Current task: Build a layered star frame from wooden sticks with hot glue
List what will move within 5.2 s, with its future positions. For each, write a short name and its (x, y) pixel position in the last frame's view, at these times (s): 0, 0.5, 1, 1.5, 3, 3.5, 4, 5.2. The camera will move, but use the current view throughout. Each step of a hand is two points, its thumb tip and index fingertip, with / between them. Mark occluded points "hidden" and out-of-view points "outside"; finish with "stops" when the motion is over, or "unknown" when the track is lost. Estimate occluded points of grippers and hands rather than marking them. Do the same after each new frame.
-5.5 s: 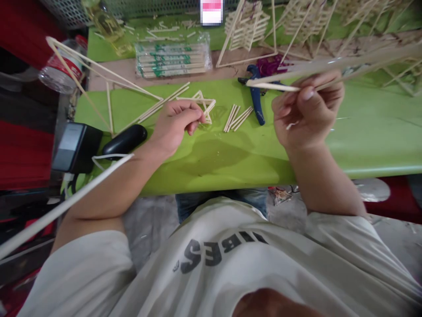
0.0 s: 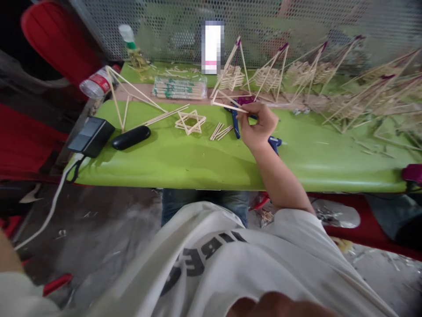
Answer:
wooden stick triangle: (228, 102) (227, 100) (218, 112) (204, 128) (235, 99) (208, 118) (198, 110) (194, 105)
right hand: (243, 112)/(241, 111) (245, 112)/(241, 112) (234, 121)/(233, 120) (220, 134)/(217, 132) (233, 108)/(239, 113) (211, 124)/(216, 129) (209, 135)/(211, 123) (205, 135)/(211, 136)

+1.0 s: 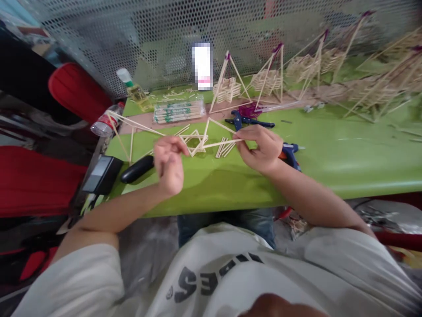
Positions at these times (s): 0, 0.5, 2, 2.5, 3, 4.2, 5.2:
wooden stick triangle: (218, 135) (206, 153) (232, 119) (207, 142) (195, 138) (191, 134) (191, 136)
left hand: (176, 150)/(183, 145) (189, 143)/(205, 147) (177, 137)/(175, 138) (207, 161)/(205, 148) (196, 149)/(196, 149) (190, 148)/(189, 148) (192, 150)/(191, 149)
right hand: (237, 141)/(234, 140) (224, 155)/(220, 155) (232, 130)/(241, 131) (211, 150)/(218, 151) (211, 162)/(212, 146) (207, 163)/(214, 160) (205, 172)/(210, 155)

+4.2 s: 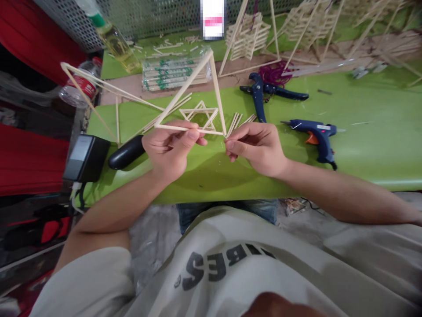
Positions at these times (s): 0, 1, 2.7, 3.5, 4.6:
wooden stick triangle: (198, 104) (198, 107) (229, 149) (227, 142) (218, 123)
right hand: (222, 151)/(230, 146) (215, 161)/(222, 137) (245, 166)/(248, 144) (240, 167)/(246, 138) (221, 183)/(218, 163)

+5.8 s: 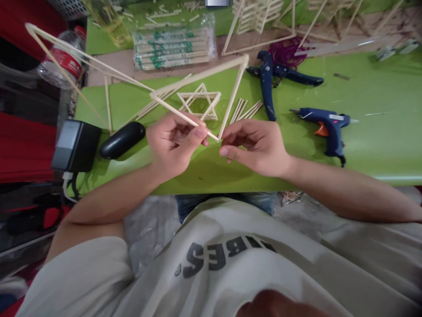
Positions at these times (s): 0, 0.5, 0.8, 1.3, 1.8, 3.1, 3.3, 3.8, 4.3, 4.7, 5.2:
wooden stick triangle: (206, 97) (212, 107) (209, 104) (208, 99) (204, 95) (229, 122) (228, 122) (226, 121) (225, 121) (224, 120) (221, 115)
left hand: (208, 130)/(203, 130) (213, 138)/(212, 134) (213, 133)/(208, 135) (211, 130)/(209, 132) (209, 128)/(206, 130) (222, 144)/(221, 139) (222, 142)/(220, 139) (219, 141)/(217, 137) (218, 141)/(216, 138) (219, 142)/(213, 137) (212, 133)/(206, 121)
right hand: (215, 162)/(220, 143) (214, 158)/(221, 149) (215, 157)/(219, 149) (220, 153)/(223, 148) (219, 149)/(221, 144) (265, 111)/(257, 111) (265, 112)/(255, 114) (268, 109)/(256, 111) (268, 108)/(257, 115) (266, 109)/(256, 113) (270, 92)/(258, 107)

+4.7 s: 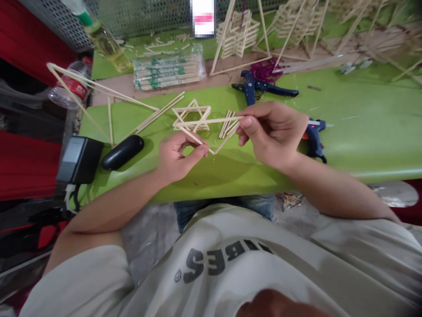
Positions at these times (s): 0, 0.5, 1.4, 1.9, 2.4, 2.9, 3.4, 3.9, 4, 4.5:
wooden stick triangle: (212, 131) (208, 127) (218, 111) (227, 97) (204, 134) (200, 131) (198, 149) (193, 158) (187, 151) (181, 132)
left hand: (210, 149)/(205, 146) (202, 143)/(197, 133) (148, 109)/(172, 124) (208, 153)/(214, 148) (209, 154)/(209, 130) (213, 149)/(212, 144) (212, 153)/(213, 146) (213, 169)/(214, 159) (210, 160)/(213, 153) (202, 143)/(204, 141)
right hand: (241, 122)/(237, 124) (243, 109)/(238, 120) (252, 98)/(246, 110) (262, 93)/(261, 98) (239, 120)/(236, 127) (241, 121)/(227, 122) (222, 153)/(220, 147) (215, 169)/(214, 160) (220, 162)/(221, 150) (321, 132)/(336, 142)

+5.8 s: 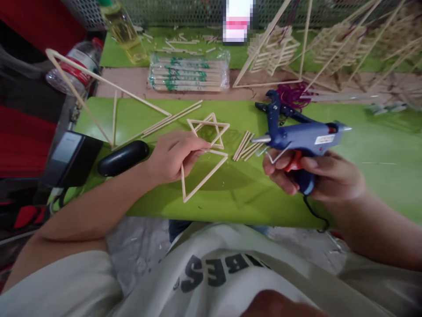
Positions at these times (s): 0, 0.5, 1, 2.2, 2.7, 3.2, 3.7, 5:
wooden stick triangle: (198, 167) (199, 180) (199, 183) (200, 184) (199, 184) (199, 184) (199, 184) (185, 152)
blue hot glue gun: (305, 144) (304, 168) (305, 172) (303, 176) (307, 178) (305, 178) (305, 178) (307, 149)
left hand: (203, 154)/(215, 150) (205, 165)/(214, 165) (201, 163)/(213, 167) (203, 165)/(213, 164) (202, 164)/(217, 167) (203, 164)/(214, 167) (202, 163)/(216, 166) (208, 158)/(211, 155)
right hand: (301, 165)/(283, 169) (294, 183)/(286, 196) (295, 189)/(293, 204) (291, 195)/(289, 200) (294, 197)/(295, 208) (289, 199)/(295, 209) (290, 197)/(293, 209) (282, 155)/(272, 161)

